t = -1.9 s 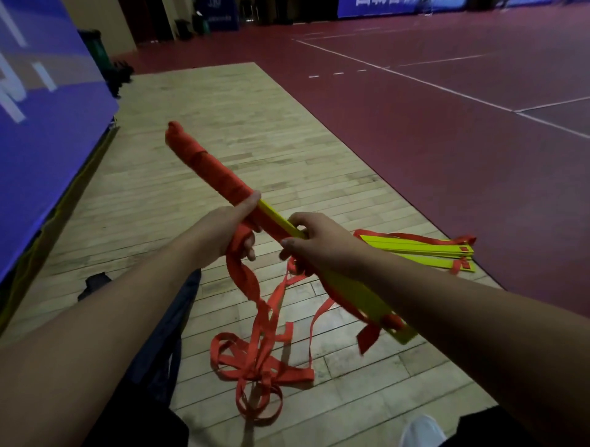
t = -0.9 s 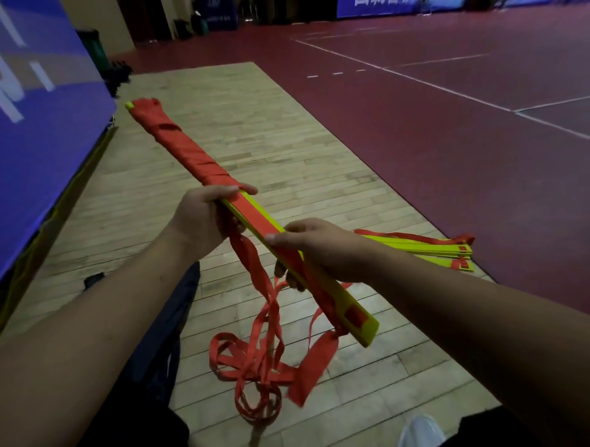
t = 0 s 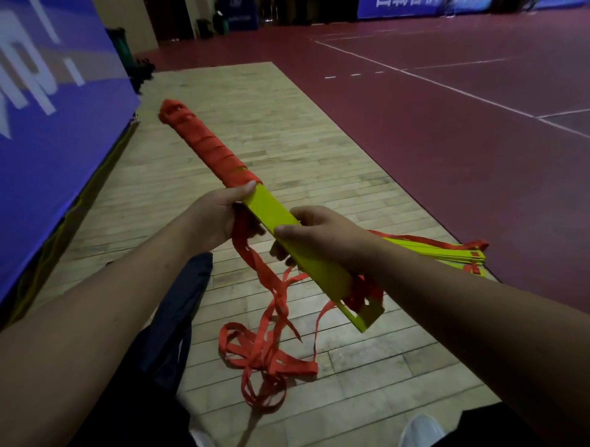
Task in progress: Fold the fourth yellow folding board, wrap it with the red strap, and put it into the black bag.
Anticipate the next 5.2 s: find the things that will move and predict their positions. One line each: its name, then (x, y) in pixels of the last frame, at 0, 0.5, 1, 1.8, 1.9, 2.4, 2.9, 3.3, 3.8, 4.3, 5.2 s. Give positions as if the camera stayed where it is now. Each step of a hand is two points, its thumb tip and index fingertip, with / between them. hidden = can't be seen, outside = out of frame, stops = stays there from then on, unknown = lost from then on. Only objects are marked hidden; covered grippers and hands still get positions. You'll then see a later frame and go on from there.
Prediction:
yellow folding board wrapped with red strap: (263, 205) (275, 202) (306, 202) (294, 202) (287, 204) (283, 203) (264, 182) (264, 194) (270, 197) (282, 192) (279, 194)
left hand: (261, 186)/(269, 203) (268, 185)/(289, 196) (294, 174)/(309, 193) (291, 190)/(293, 228) (295, 188)/(296, 227) (287, 194)/(297, 209) (279, 178)/(277, 194) (274, 170)/(287, 202) (279, 198)/(290, 206) (299, 194)/(296, 221) (307, 195)/(303, 222)
right hand: (279, 230)/(275, 231) (295, 227)/(301, 240) (321, 241)/(325, 237) (307, 244)/(309, 226) (309, 241)/(310, 227) (298, 232)/(294, 236) (287, 223)/(297, 226) (293, 236)/(291, 233) (287, 244)/(295, 246) (297, 233)/(305, 224) (308, 233)/(314, 224)

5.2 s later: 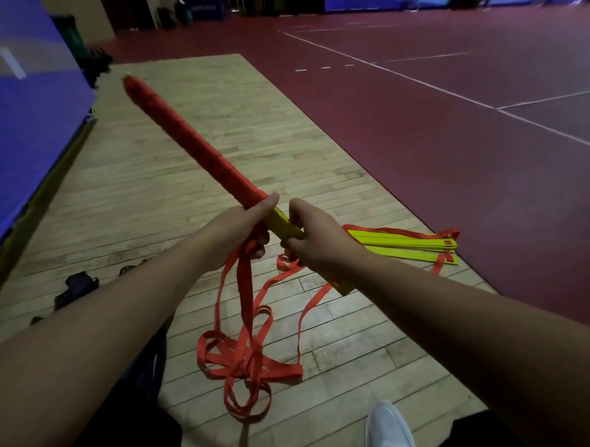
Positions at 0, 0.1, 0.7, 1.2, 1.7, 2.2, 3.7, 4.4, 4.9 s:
yellow folding board wrapped with red strap: (251, 195) (233, 187) (249, 190) (246, 182) (243, 196) (247, 202) (265, 205) (247, 189) (238, 194)
left hand: (281, 196)/(278, 224) (275, 204)/(273, 221) (266, 185)/(268, 220) (267, 183)/(271, 221) (265, 198)/(275, 212) (285, 201)/(278, 227) (276, 211)/(274, 223) (270, 199)/(275, 208) (273, 202)/(276, 209)
right hand: (284, 237)/(290, 227) (275, 232)/(285, 228) (273, 232)/(274, 235) (283, 225)/(292, 220) (274, 252)/(267, 259) (285, 244)/(281, 216) (284, 254)/(291, 247) (277, 235)/(273, 236) (282, 233)/(295, 219)

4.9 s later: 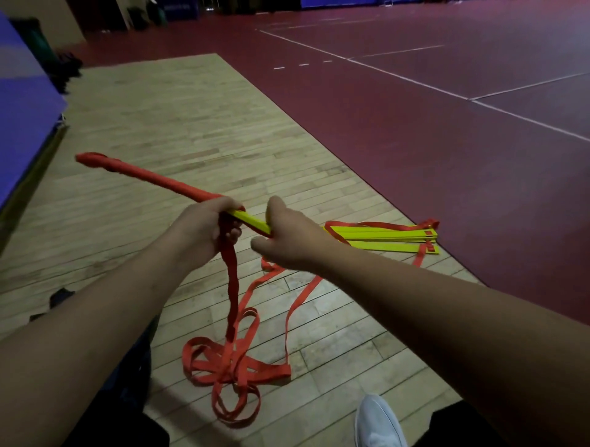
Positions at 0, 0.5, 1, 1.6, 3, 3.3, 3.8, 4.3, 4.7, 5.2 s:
yellow folding board wrapped with red strap: (205, 198) (226, 175) (225, 185) (211, 187) (241, 195) (231, 182) (212, 183) (209, 244) (145, 315) (153, 335)
left hand: (243, 204)/(246, 211) (250, 196)/(251, 209) (240, 205)/(240, 213) (250, 203)/(245, 214) (248, 211)/(249, 223) (251, 222)/(258, 223) (232, 227)/(243, 222) (160, 252)/(148, 262) (122, 368)/(107, 367) (121, 375)/(117, 372)
right hand: (252, 235)/(265, 220) (261, 235)/(259, 230) (244, 232)/(254, 244) (246, 234)/(262, 220) (254, 232)/(257, 238) (270, 229)/(272, 221) (241, 183)/(236, 225) (208, 240)/(208, 252) (146, 315)/(149, 327) (153, 338)/(155, 350)

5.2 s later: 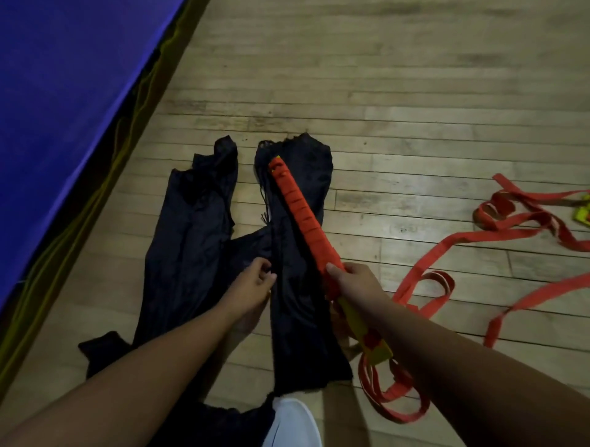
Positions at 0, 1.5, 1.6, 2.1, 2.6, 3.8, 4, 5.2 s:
yellow folding board wrapped with red strap: (327, 258) (464, 154) (578, 141) hidden outside hidden hidden hidden
black drawstring bag: (300, 272) (375, 361) outside hidden hidden hidden hidden hidden
left hand: (273, 275)/(268, 267) (445, 8)/(469, 17) outside unknown
right hand: (327, 263)/(325, 279) (504, 122)/(436, 176) outside/(488, 152) unknown

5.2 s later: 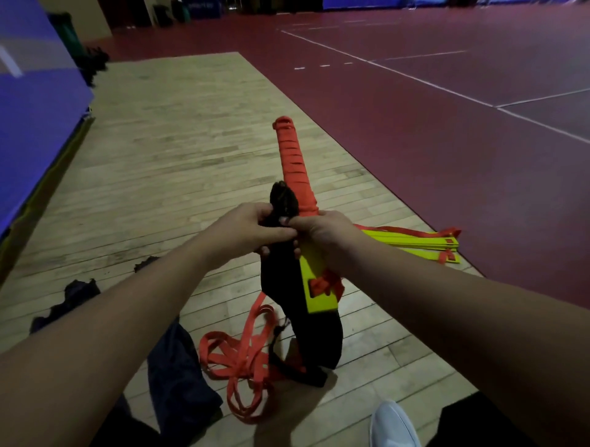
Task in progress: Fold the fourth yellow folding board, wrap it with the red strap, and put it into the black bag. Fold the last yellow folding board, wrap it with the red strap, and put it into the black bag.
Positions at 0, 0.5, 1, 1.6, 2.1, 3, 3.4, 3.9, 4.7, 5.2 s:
yellow folding board wrapped with red strap: (304, 207) (322, 209) (292, 206) (256, 263) (276, 260) hidden hidden hidden hidden hidden
black drawstring bag: (295, 286) (288, 283) (250, 286) (192, 307) (204, 258) (301, 297) (267, 284) (172, 254) (151, 324) (151, 324)
left hand: (294, 232)/(294, 227) (249, 219)/(259, 215) (199, 194)/(214, 198) (108, 196)/(112, 205) (251, 212)/(257, 218) (211, 156)/(223, 152) (236, 179)/(242, 175) (154, 265)/(158, 241) (166, 296)/(163, 300) (307, 261)/(301, 259)
right hand: (279, 225)/(280, 224) (309, 233)/(313, 226) (282, 201)/(286, 222) (265, 262)/(277, 272) (274, 252)/(277, 268) (300, 180)/(296, 192) (231, 256)/(246, 245) (120, 149)/(134, 152) (198, 280)/(201, 280) (350, 257)/(353, 262)

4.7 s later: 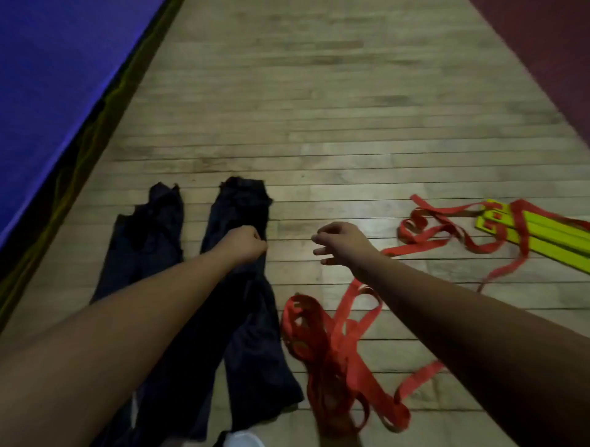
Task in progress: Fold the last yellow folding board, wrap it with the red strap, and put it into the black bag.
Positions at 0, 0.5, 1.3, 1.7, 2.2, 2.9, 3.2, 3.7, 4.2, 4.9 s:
yellow folding board with red strap: (539, 235) (539, 235) (458, 291) (455, 300) (455, 244) (495, 180) outside outside (547, 178) (486, 146)
left hand: (264, 245)/(258, 249) (474, 256)/(460, 247) (442, 280)/(423, 259) (438, 316)/(435, 292) (540, 278)/(530, 283) outside (413, 316)/(420, 301) outside outside outside
right hand: (310, 240)/(312, 238) (549, 270)/(555, 282) (461, 298)/(462, 297) (478, 296)/(469, 303) (533, 258)/(478, 270) outside outside outside outside outside

